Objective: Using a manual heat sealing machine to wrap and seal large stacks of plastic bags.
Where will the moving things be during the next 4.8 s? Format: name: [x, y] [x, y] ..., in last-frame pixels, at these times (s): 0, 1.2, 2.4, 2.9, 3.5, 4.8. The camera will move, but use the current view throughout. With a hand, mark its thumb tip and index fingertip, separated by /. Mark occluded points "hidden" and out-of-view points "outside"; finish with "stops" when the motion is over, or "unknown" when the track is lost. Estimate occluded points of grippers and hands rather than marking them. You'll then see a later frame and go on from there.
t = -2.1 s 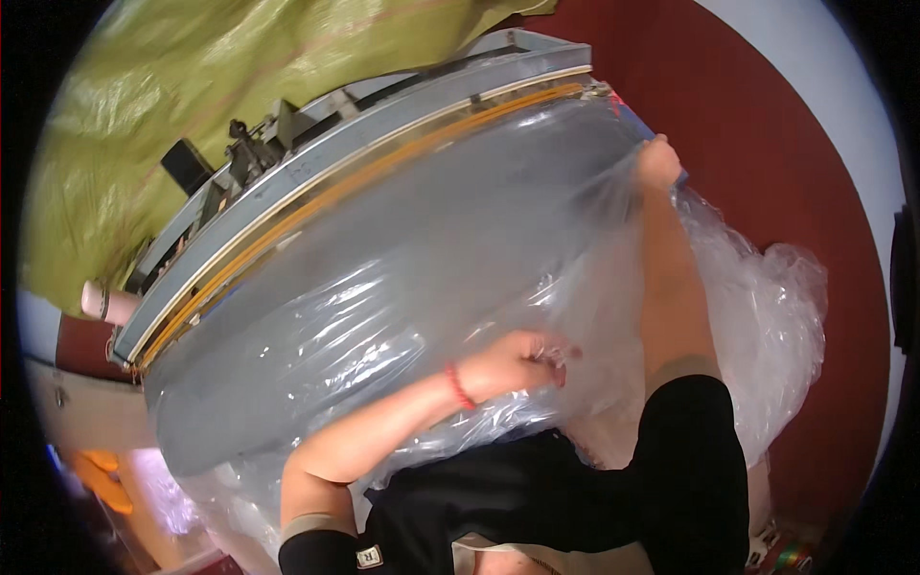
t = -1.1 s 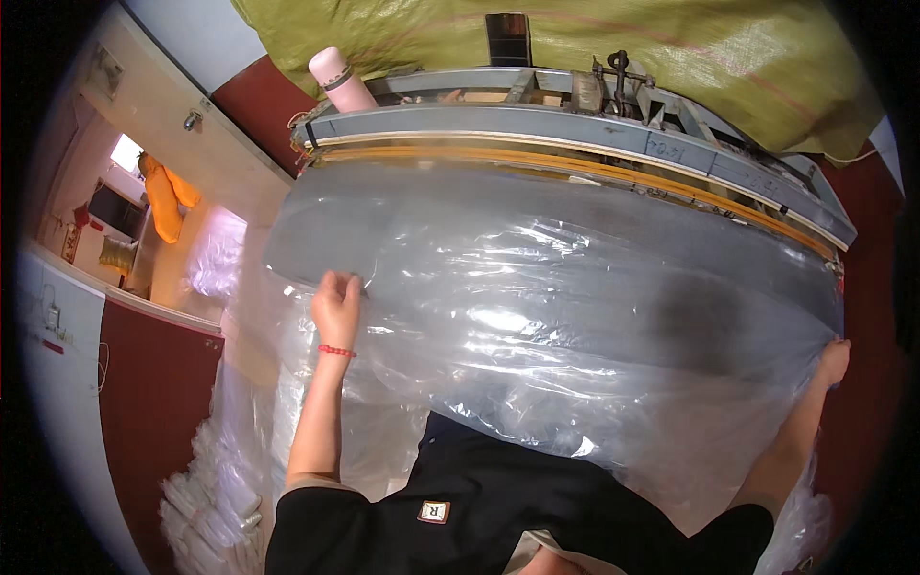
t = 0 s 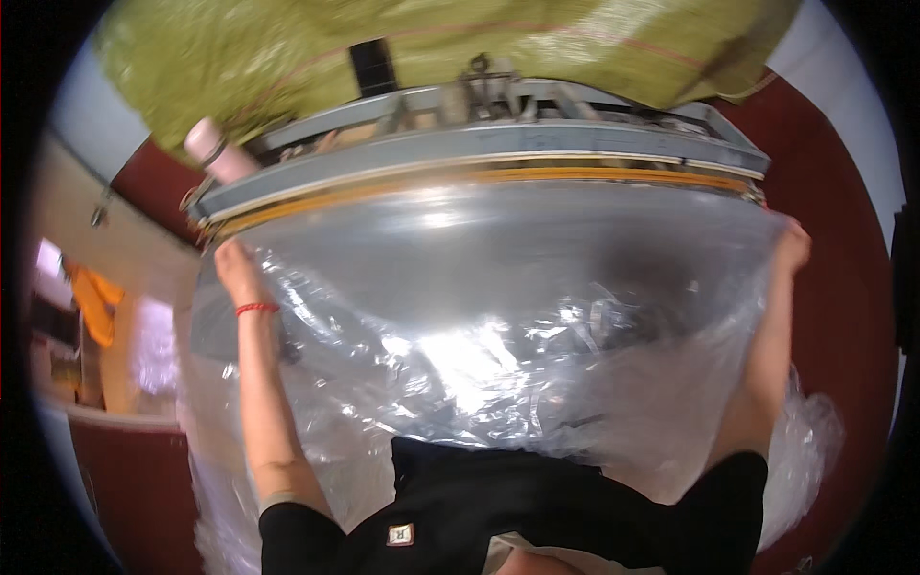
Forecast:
clear plastic sheet: [503, 323] [500, 311] [417, 411] [432, 355] [441, 332] [606, 322]
left hand: [243, 236]/[251, 237] [247, 247]/[251, 265] [336, 299]/[319, 305] [277, 412]/[274, 408] [231, 287]/[211, 276] [685, 451]/[702, 453]
right hand: [793, 225]/[790, 228] [783, 226]/[782, 228] [355, 292]/[352, 297] [653, 189]/[652, 183] [777, 246]/[780, 255] [769, 242]/[766, 246]

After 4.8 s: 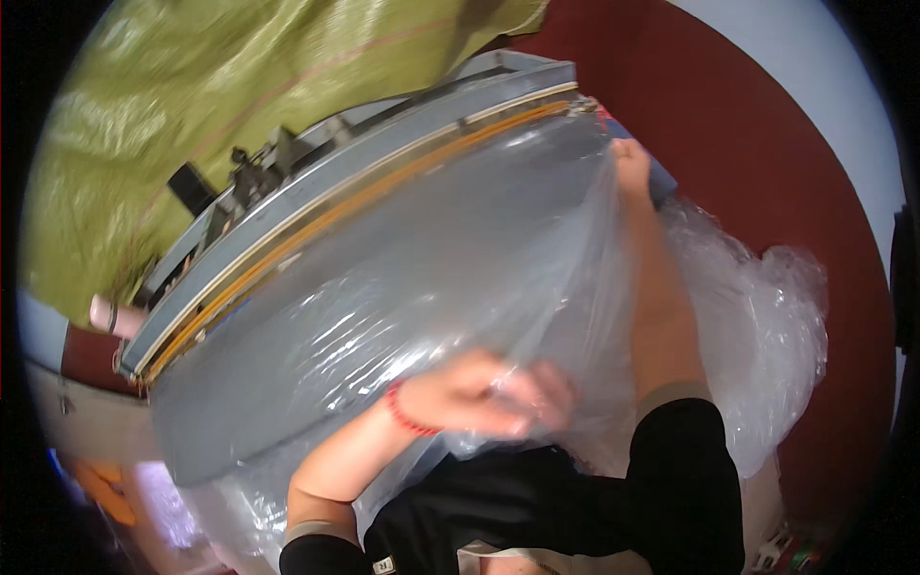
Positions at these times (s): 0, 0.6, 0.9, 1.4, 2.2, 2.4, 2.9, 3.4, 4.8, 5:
clear plastic sheet: [446, 316] [320, 439] [391, 362] [360, 377] [360, 362] [369, 348] [368, 328] [344, 360] [340, 414] [345, 408]
left hand: [523, 425]/[555, 418] [121, 526]/[113, 514] [185, 444]/[162, 401] [225, 407]/[211, 391] [181, 359]/[183, 359] [170, 369]/[175, 370] [167, 356]/[173, 363] [161, 373]/[160, 374] [173, 457]/[180, 463] [179, 444]/[175, 438]
right hand: [615, 143]/[615, 148] [620, 141]/[622, 141] [633, 140]/[636, 141] [632, 138]/[635, 139] [684, 131]/[677, 131] [584, 110]/[586, 112] [563, 109]/[566, 114] [354, 134]/[356, 121] [579, 178]/[591, 186] [582, 177]/[596, 184]

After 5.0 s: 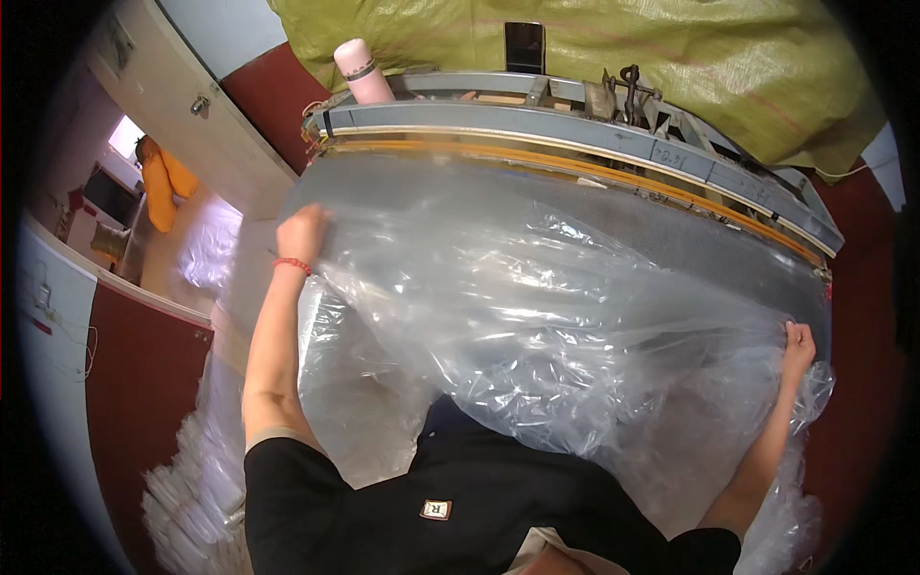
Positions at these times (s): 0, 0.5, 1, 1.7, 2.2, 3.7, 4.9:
clear plastic sheet: [539, 331] [542, 328] [546, 333] [561, 313] [583, 304] [567, 331] [564, 335]
left hand: [319, 220]/[320, 212] [393, 208]/[398, 211] [392, 252]/[393, 247] [434, 175]/[430, 171] [387, 135]/[392, 139] [457, 202]/[466, 206] [309, 319]/[313, 315]
right hand: [792, 323]/[794, 336] [794, 324]/[796, 338] [796, 324]/[795, 337] [796, 325]/[797, 338] [810, 289]/[806, 287] [754, 419]/[760, 431] [831, 233]/[826, 228]

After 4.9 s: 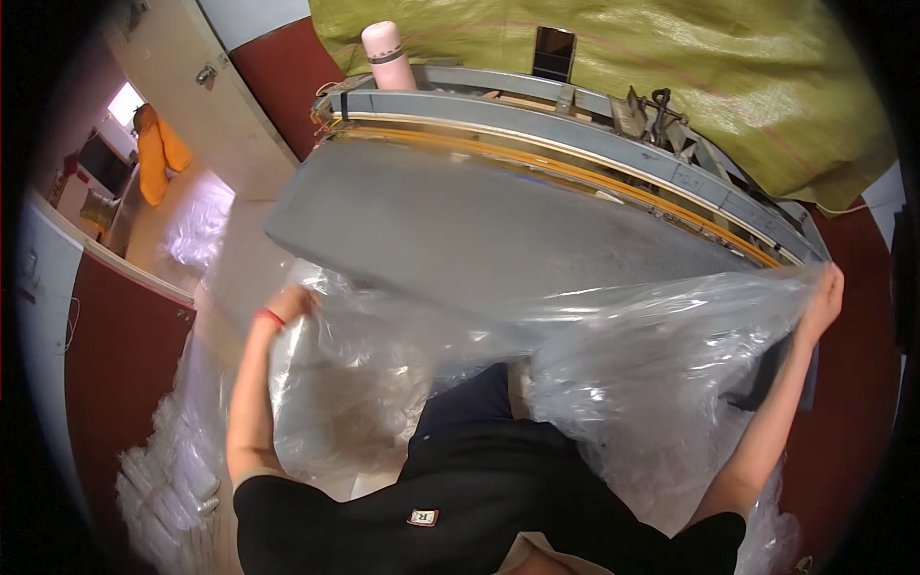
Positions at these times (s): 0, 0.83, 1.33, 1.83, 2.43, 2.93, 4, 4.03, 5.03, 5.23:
clear plastic sheet: [575, 345] [582, 313] [592, 337] [509, 312] [464, 275] [498, 300] [544, 317] [548, 317] [596, 294] [592, 293]
left hand: [303, 311]/[307, 307] [328, 160]/[318, 157] [662, 493]/[688, 474] [617, 460]/[622, 451] [527, 351]/[515, 346] [283, 277]/[293, 249] [436, 238]/[441, 216] [439, 233]/[444, 211] [398, 134]/[397, 145] [387, 137]/[386, 142]
right hand: [827, 265]/[823, 260] [801, 332]/[801, 338] [802, 338]/[801, 346] unknown

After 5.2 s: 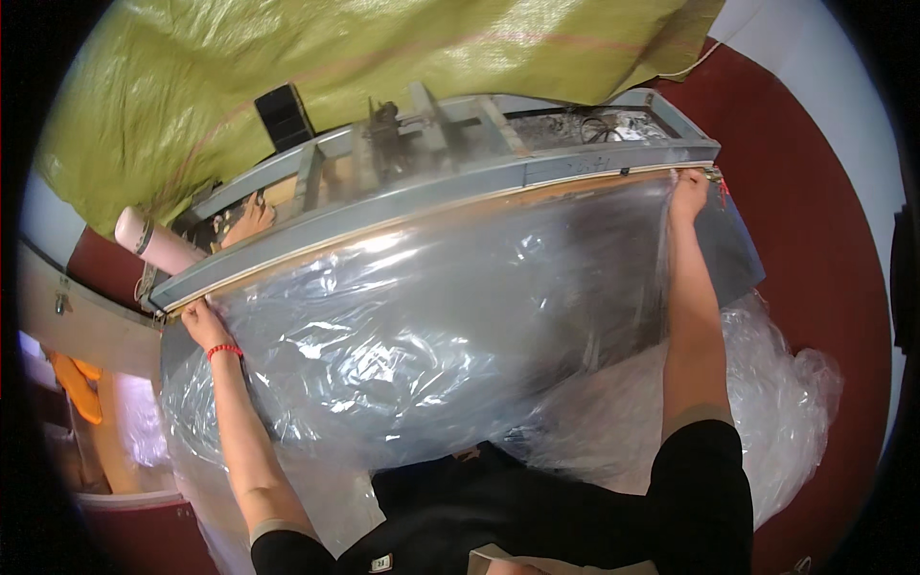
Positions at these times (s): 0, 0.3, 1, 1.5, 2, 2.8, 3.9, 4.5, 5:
clear plastic sheet: [446, 338] [437, 334] [410, 361] [419, 364] [414, 371] [424, 351] [453, 330] [448, 333] [565, 347]
left hand: [201, 293]/[204, 298] [206, 297]/[203, 297] [258, 414]/[236, 391] [236, 370]/[216, 348] [201, 346]/[191, 336] [241, 307]/[238, 309] [204, 285]/[212, 292] [191, 301]/[195, 302] [323, 412]/[328, 413]
right hand: [681, 170]/[683, 172] [686, 163]/[691, 162] [615, 230]/[622, 233] [690, 243]/[698, 251] [696, 245]/[704, 254] [702, 249]/[708, 258] [657, 168]/[657, 174] [679, 172]/[682, 169] [712, 347]/[706, 350]

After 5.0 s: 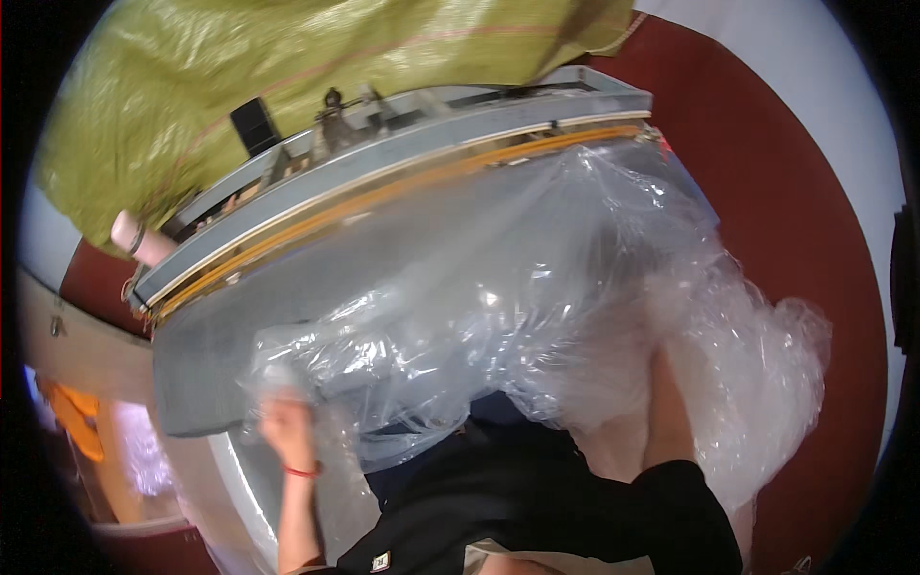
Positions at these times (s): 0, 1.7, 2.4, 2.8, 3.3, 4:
clear plastic sheet: [517, 316] [685, 345] [616, 353] stops
clear plastic sheet: hidden [300, 505] [300, 505] [293, 516] [285, 547] [317, 507]
left hand: [292, 397]/[297, 398] [369, 432]/[371, 424] [328, 444]/[329, 438] [244, 501]/[240, 496] [259, 497]/[255, 495] [310, 470]/[303, 467]
right hand: [672, 302]/[667, 306] [662, 353]/[664, 347] [713, 304]/[716, 301] [659, 209]/[661, 206] [396, 328]/[387, 317] [526, 386]/[523, 379]

